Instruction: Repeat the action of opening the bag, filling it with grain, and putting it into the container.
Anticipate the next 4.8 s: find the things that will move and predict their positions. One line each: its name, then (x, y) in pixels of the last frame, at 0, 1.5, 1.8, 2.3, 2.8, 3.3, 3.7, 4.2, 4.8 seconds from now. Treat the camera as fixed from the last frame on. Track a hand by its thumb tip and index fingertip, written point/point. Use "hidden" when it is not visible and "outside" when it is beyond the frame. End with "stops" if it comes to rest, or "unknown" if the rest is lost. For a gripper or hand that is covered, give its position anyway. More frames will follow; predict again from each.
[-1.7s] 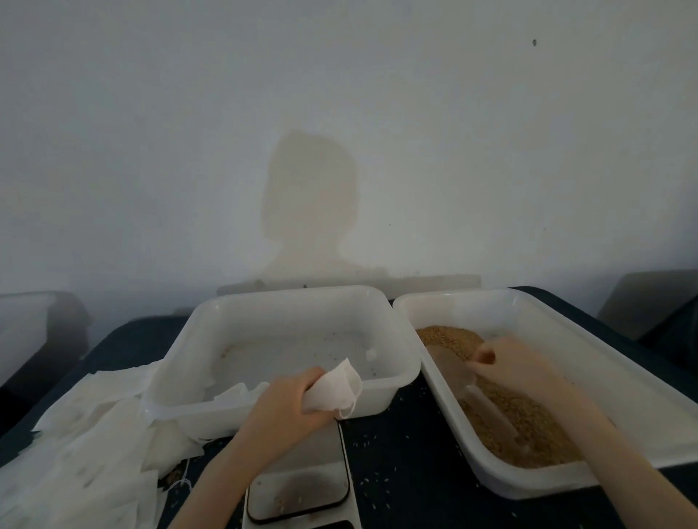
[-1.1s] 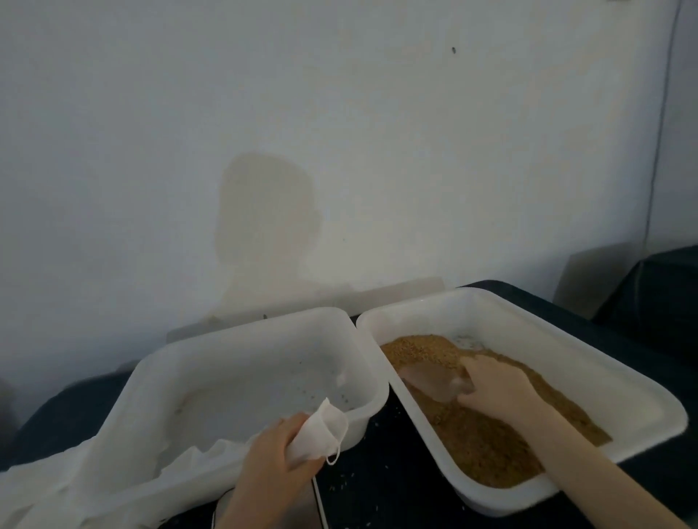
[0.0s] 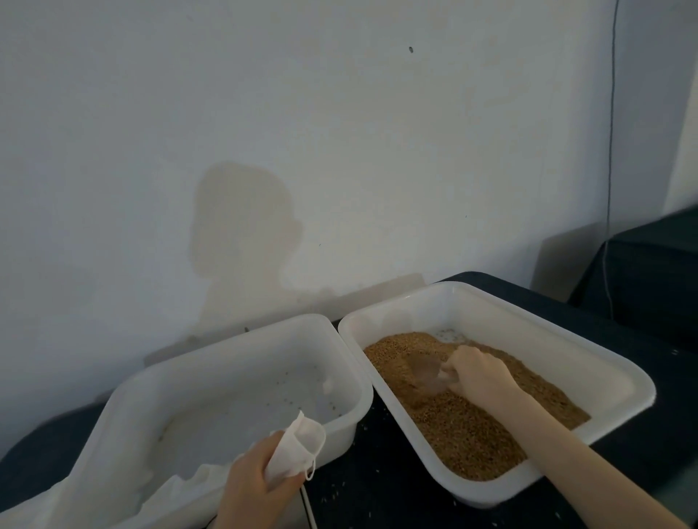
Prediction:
clear plastic scoop: (442, 375) (432, 352) (428, 347) (366, 351) (313, 408) (302, 426) (296, 423) (268, 378) (269, 379)
small white drawstring bag: (296, 449) (297, 449) (292, 444) (255, 430) (217, 442) (226, 454) (225, 462) (238, 444) (246, 445)
left hand: (309, 473)/(307, 426) (315, 469)/(310, 428) (313, 463)/(311, 433) (275, 442)/(264, 430) (221, 460)/(208, 435) (242, 458)/(230, 414) (259, 472)/(239, 422) (278, 439)/(250, 414) (282, 440)/(255, 417)
right hand: (452, 374)/(449, 381) (440, 360)/(433, 349) (440, 355)/(432, 344) (385, 360)/(375, 342) (351, 398)/(328, 390) (341, 416)/(314, 406) (331, 413)/(302, 398) (333, 349)/(292, 343) (344, 347)/(305, 347)

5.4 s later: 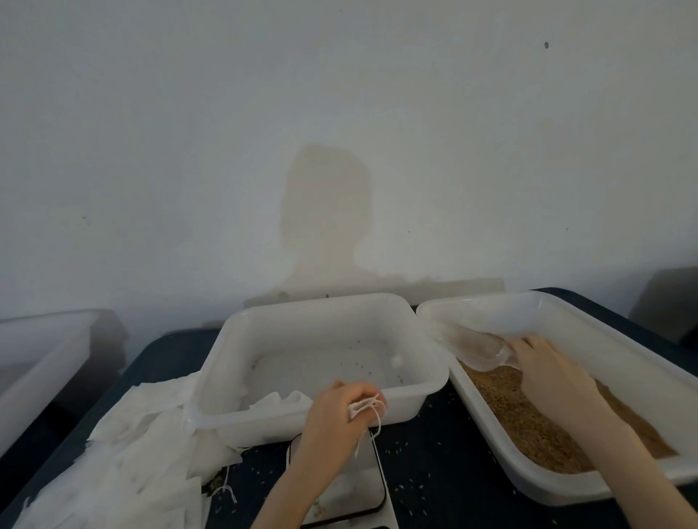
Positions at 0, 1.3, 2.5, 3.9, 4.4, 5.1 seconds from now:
clear plastic scoop: (501, 353) (511, 402) (511, 402) (516, 400) (558, 384) (525, 378)
small white drawstring bag: (362, 412) (329, 451) (316, 446) (410, 384) (406, 390) (403, 393)
left hand: (385, 404)/(389, 411) (265, 455)/(280, 449) (289, 477)/(288, 457) (426, 404)/(413, 368) (422, 409)/(412, 373) (418, 411)/(411, 380)
right hand: (528, 365)/(501, 340) (392, 423)/(392, 431) (318, 416)/(315, 422) (510, 411)/(541, 409) (566, 379)/(576, 374) (525, 372)/(542, 390)

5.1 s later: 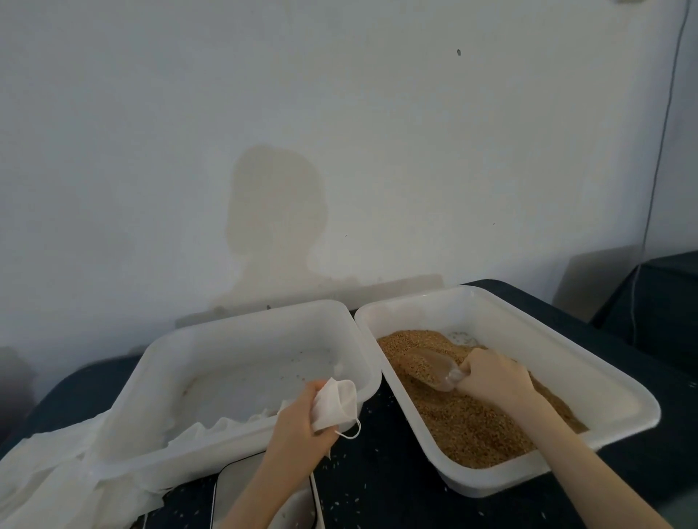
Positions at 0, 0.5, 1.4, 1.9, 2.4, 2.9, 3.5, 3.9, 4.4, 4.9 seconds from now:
clear plastic scoop: (450, 375) (441, 375) (374, 379) (376, 399) (369, 395) (325, 345) (346, 364) (413, 346) (431, 395) (410, 414)
small white drawstring bag: (334, 406) (332, 406) (282, 408) (288, 411) (299, 423) (305, 423) (291, 418) (297, 439) (276, 466) (264, 474)
left hand: (347, 424)/(338, 392) (347, 422)/(336, 392) (287, 423)/(285, 394) (305, 422)/(289, 390) (323, 431)/(300, 390) (325, 414)/(310, 404) (303, 408)/(286, 395) (294, 429)/(302, 428) (266, 470)/(275, 469) (200, 472)/(213, 471)
right hand: (451, 368)/(467, 385) (442, 377)/(451, 390) (396, 394)/(382, 384) (398, 407)/(377, 400) (385, 397)/(365, 381) (370, 333)/(338, 333) (392, 344)/(346, 334) (444, 354)/(425, 343) (454, 392)/(446, 391) (345, 381)/(347, 387)

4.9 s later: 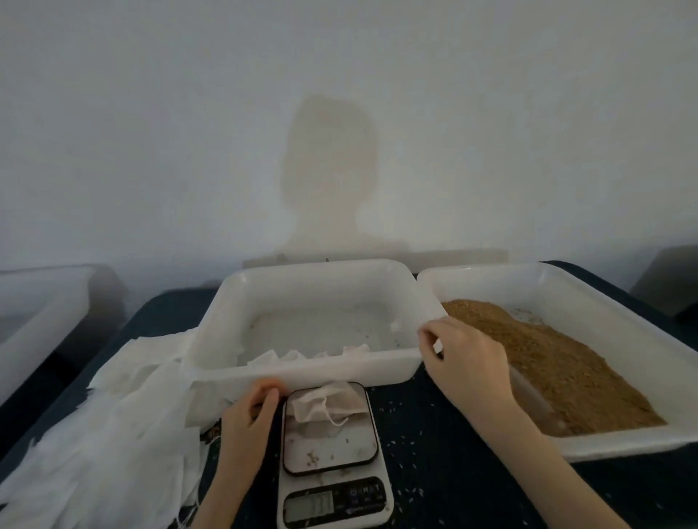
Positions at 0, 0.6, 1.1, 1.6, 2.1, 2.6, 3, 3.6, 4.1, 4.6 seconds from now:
small white drawstring bag: (328, 405) (328, 405) (328, 405) (328, 405) (315, 407) (316, 395) (349, 327) (335, 351) (340, 350) (346, 348)
left hand: (274, 393)/(286, 394) (261, 409)/(273, 408) (262, 410)/(272, 409) (265, 411)/(274, 410) (267, 413)/(276, 413) (267, 412)/(277, 413) (269, 411)/(277, 415) (270, 410)/(278, 414) (230, 402)/(229, 404) (140, 416)/(153, 400)
right hand: (419, 334)/(419, 340) (391, 390)/(384, 400) (393, 393)/(383, 400) (390, 393)/(381, 398) (313, 399)/(306, 383) (310, 378)/(303, 378) (344, 298)/(338, 297) (333, 343)/(341, 357) (312, 340)/(310, 352) (238, 368)/(226, 378)

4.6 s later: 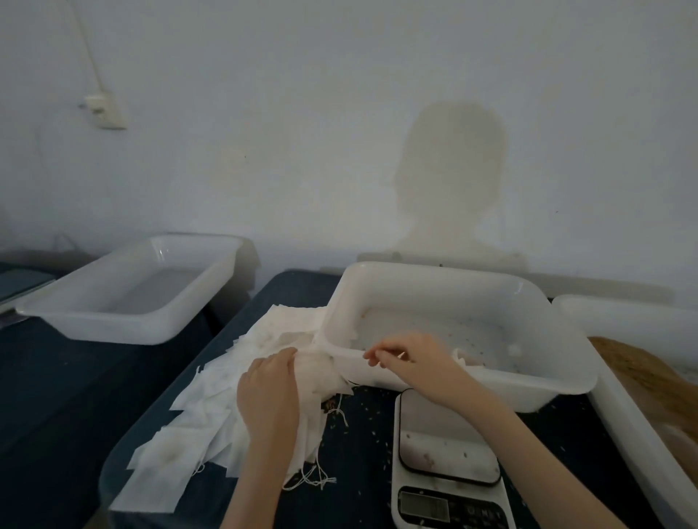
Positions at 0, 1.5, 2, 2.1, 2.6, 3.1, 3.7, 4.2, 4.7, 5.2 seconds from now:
clear plastic scoop: (678, 431) (678, 431) (678, 431) (678, 431) (678, 431) (678, 431) (682, 437) outside (679, 389) (679, 386)
small white drawstring bag: hidden (453, 394) (467, 398) (466, 399) (479, 409) (513, 411) (556, 414) (554, 415) (546, 415) (546, 415)
left hand: (283, 371)/(293, 360) (490, 418)/(465, 372) (486, 419)/(470, 376) (484, 419)/(467, 372) (493, 427)/(476, 390) (525, 431)/(512, 395) (565, 426)/(542, 422) (565, 429)/(545, 423) (563, 426)/(541, 417) (563, 423)/(539, 416)
right hand: (374, 351)/(361, 357) (461, 374)/(456, 400) (478, 400)/(483, 399) (475, 395)/(473, 388) (477, 411)/(475, 419) (530, 415)/(529, 426) (674, 442)/outside outside (691, 384)/outside (686, 388)/(694, 410)

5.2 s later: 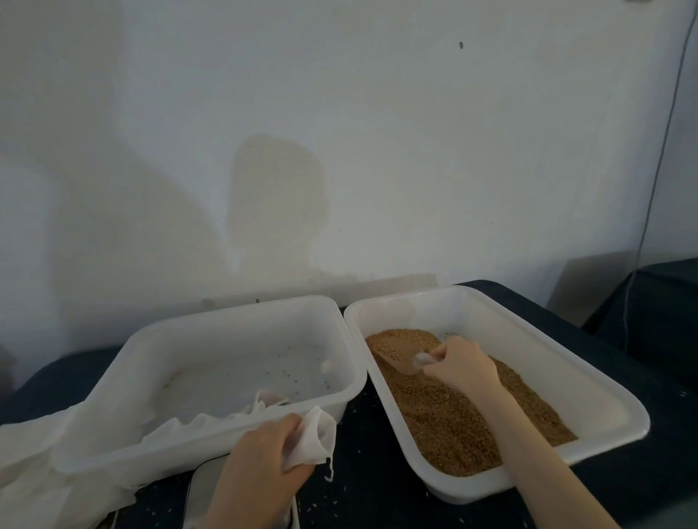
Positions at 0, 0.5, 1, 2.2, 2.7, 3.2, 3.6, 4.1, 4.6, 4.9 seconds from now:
clear plastic scoop: (418, 361) (383, 339) (325, 388) (290, 361) (268, 359) (329, 350) (422, 351) (417, 399) (412, 404) (412, 404)
small white drawstring bag: (311, 441) (270, 426) (211, 433) (243, 451) (255, 456) (256, 449) (258, 475) (239, 486) stops
left hand: (323, 443)/(307, 444) (279, 441)/(269, 441) (228, 440)/(210, 447) (275, 439)/(255, 425) (280, 438)/(260, 431) (265, 429)/(255, 440) (238, 461)/(258, 457) (190, 484)/(207, 469) (165, 494)/(177, 491) (166, 495)/(178, 495)
right hand: (423, 360)/(431, 376) (390, 344)/(391, 337) (363, 387)/(336, 378) (327, 341)/(292, 342) (293, 316)/(267, 331) (351, 327)/(326, 312) (437, 351)/(441, 356) (406, 381)/(416, 384) (295, 449)/(305, 467) (305, 452)/(302, 465)

